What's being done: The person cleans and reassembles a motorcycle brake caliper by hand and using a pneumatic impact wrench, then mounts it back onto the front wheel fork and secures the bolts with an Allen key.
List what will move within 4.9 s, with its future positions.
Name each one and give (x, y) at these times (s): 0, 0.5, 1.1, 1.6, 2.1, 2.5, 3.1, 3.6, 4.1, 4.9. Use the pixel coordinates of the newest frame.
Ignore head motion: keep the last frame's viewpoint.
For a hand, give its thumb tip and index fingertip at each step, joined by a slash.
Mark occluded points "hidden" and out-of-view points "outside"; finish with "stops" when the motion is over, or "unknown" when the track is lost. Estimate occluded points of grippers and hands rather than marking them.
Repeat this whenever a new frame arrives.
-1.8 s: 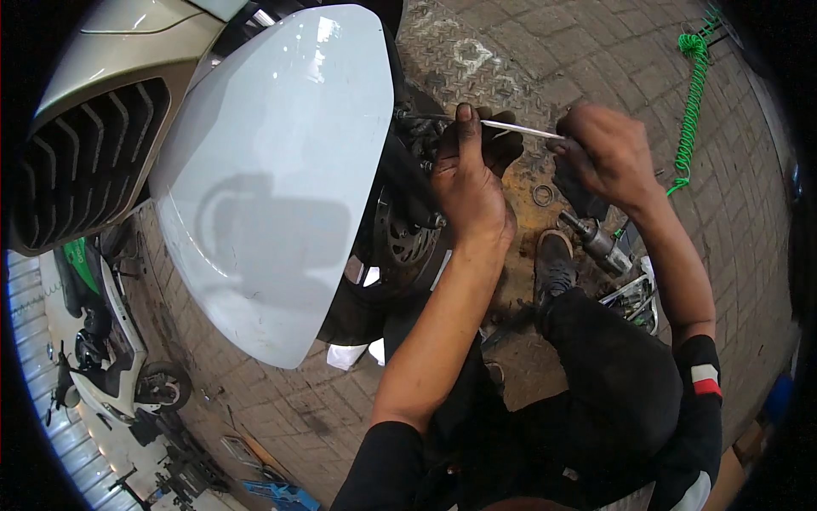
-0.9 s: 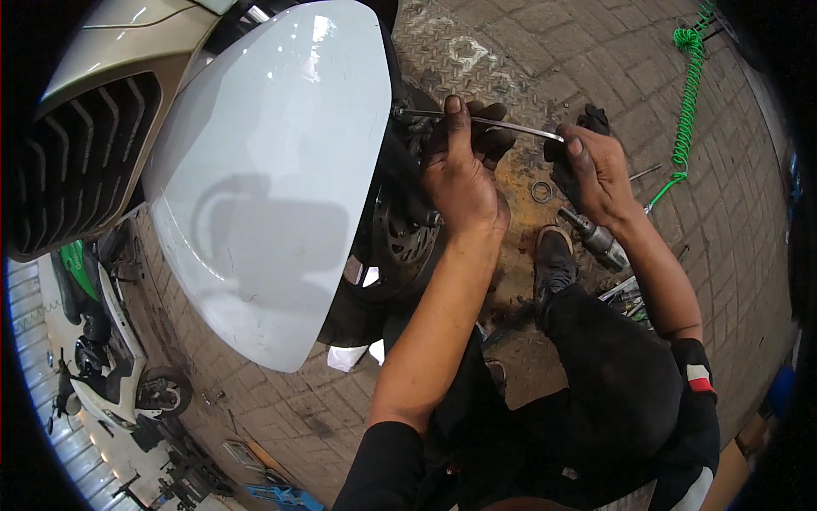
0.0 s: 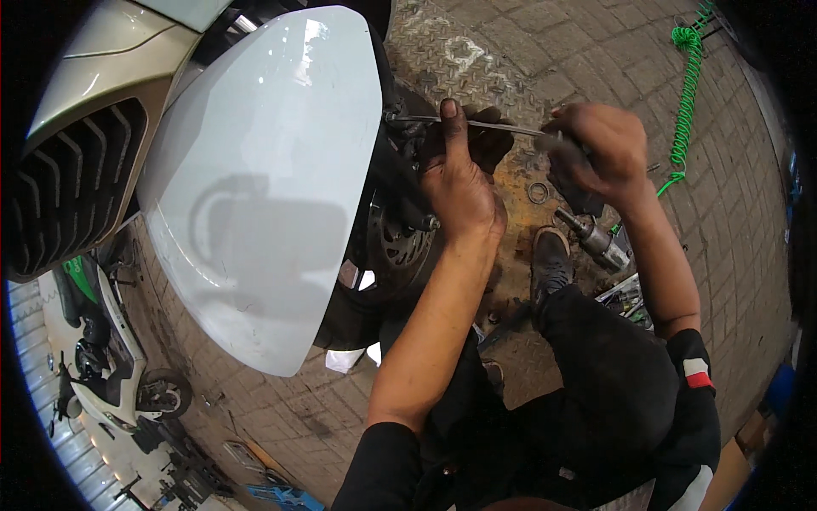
left hand: (451, 110)/(472, 109) (459, 107)/(471, 112) (456, 104)/(473, 111) (446, 104)/(464, 108) (443, 102)/(463, 105) (433, 102)/(456, 103) (428, 103)/(451, 105) (423, 103)/(445, 99) (420, 110)/(441, 110) (443, 106)/(468, 106)
right hand: (538, 153)/(554, 124) (542, 139)/(551, 164) (548, 119)/(553, 127) (541, 150)/(552, 121) (538, 138)/(561, 144) (543, 157)/(544, 118) (544, 128)/(551, 98) (541, 162)/(537, 111) (535, 108)/(542, 111) (561, 142)/(543, 100)

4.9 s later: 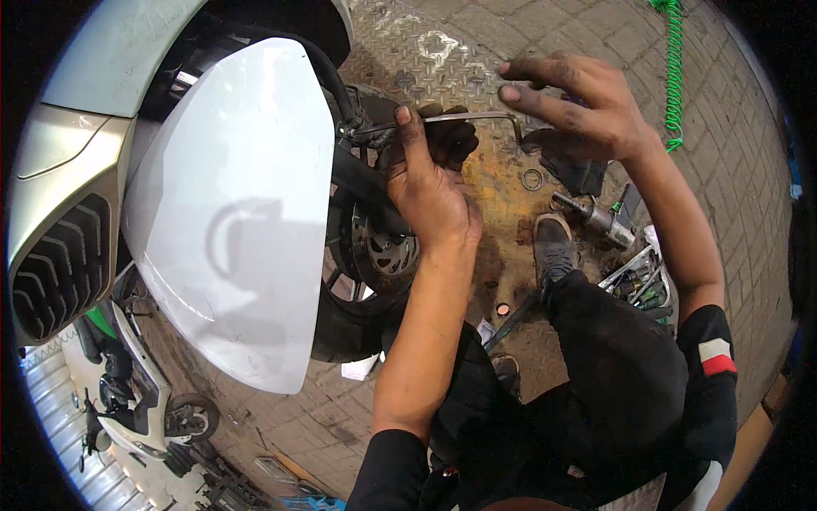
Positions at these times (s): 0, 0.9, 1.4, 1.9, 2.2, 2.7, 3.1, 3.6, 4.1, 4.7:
silver L-shaped Allen key: (449, 116) (441, 122) (439, 121) (475, 183) (402, 137) (387, 69) (393, 76) (393, 91) (404, 120) (388, 114)
left hand: (401, 113)/(431, 106) (401, 117)/(437, 113) (406, 114)/(438, 109) (444, 131)/(471, 122) (415, 172)/(432, 175) (390, 163)/(332, 165) (410, 157)/(325, 154) (367, 181)/(334, 158) (345, 197)/(352, 199) (366, 176)/(337, 156)
right hand: (535, 128)/(502, 88) (514, 135)/(527, 135) (508, 122)/(534, 151) (504, 207)/(471, 201) (434, 146)/(409, 130) (411, 128)/(385, 120) (411, 126)/(381, 123) (400, 90)/(386, 62) (411, 123)/(425, 110) (421, 114)/(401, 97)

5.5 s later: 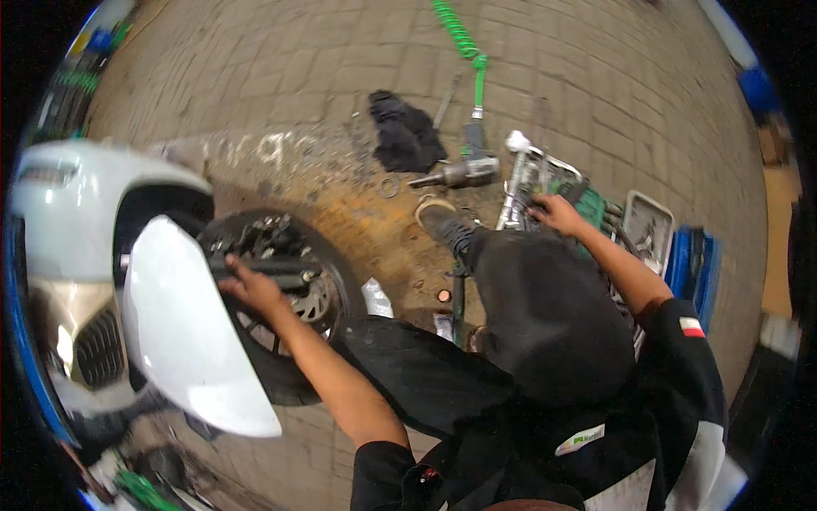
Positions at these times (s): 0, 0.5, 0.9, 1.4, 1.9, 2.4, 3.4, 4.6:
long steel axle rod: hidden (550, 144) (550, 144) (550, 144) (550, 144) (550, 144) (550, 144) (560, 159)
left hand: (223, 261)/(212, 279) (216, 262)/(202, 285) (224, 258)/(214, 291) (227, 262)/(208, 289) (233, 260)/(218, 287) (361, 411)/(367, 400) (444, 282)/(433, 274) (431, 220)/(423, 207)
right hand: (525, 210)/(527, 199) (531, 222)/(534, 200) (438, 186)/(430, 178) (424, 185)/(421, 176) (529, 235)/(528, 222) (521, 197)/(521, 187) (560, 229)/(559, 213) (538, 214)/(525, 198)

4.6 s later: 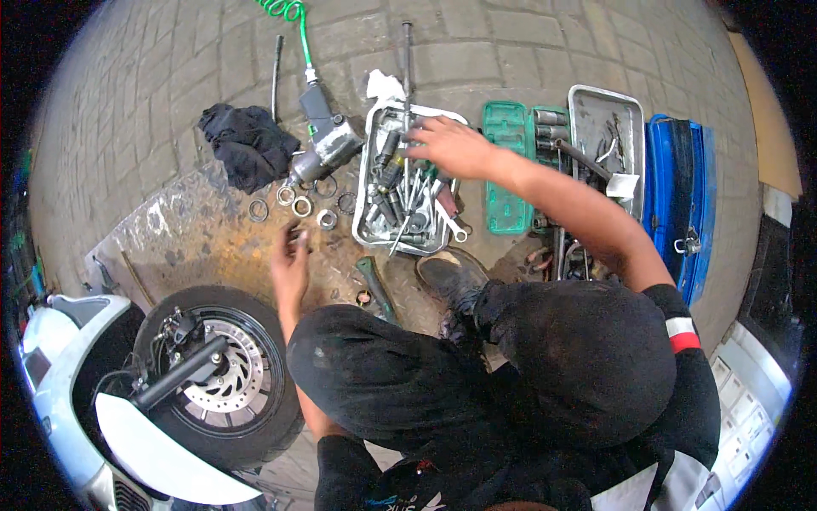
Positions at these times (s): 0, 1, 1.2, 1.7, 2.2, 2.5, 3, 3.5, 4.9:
long steel axle rod: (407, 102) (526, 163) (529, 167) (434, 162) stops
reddish-brown handled tool: (446, 201) (446, 201) (446, 201) (446, 201) (446, 201) (446, 201) (446, 201) (436, 216) (420, 204)
left hand: (305, 234)/(294, 220) (251, 361)/(243, 352) (281, 339)/(274, 334) (272, 341)/(267, 338) (272, 338)/(268, 330) (270, 338)/(266, 330) (302, 335)/(292, 323) (432, 270)/(450, 241) (397, 246)/(409, 237)
right hand: (438, 162)/(413, 150) (527, 220)/(528, 193) (511, 209)/(513, 191) (439, 205)/(449, 206) (439, 228)/(445, 229) (444, 237)/(444, 217) (467, 176)/(449, 155) (459, 162)/(485, 144) (437, 172)/(420, 146)

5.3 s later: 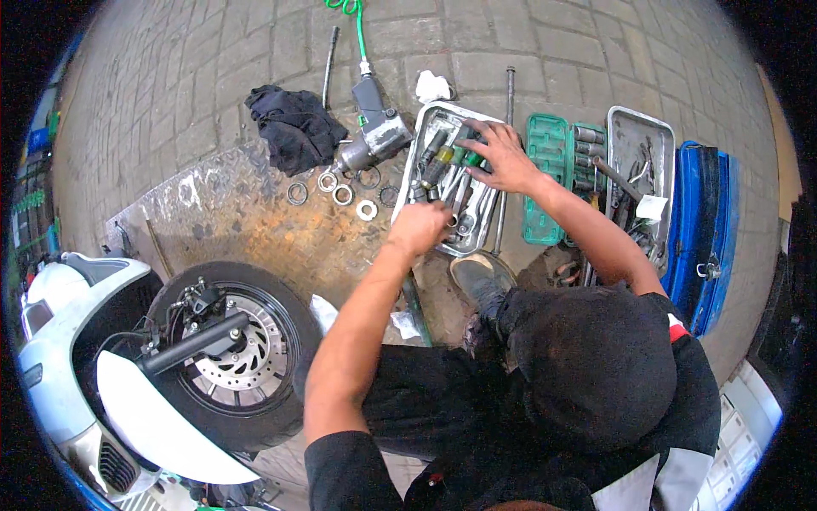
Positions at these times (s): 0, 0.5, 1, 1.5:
left hand: (450, 230)/(445, 217) (254, 285)/(246, 276) (213, 309)/(219, 304) (212, 294)/(218, 292)
right hand: (478, 170)/(464, 141) (473, 156)/(463, 144) (464, 176)/(442, 154) (457, 225)/(432, 211)

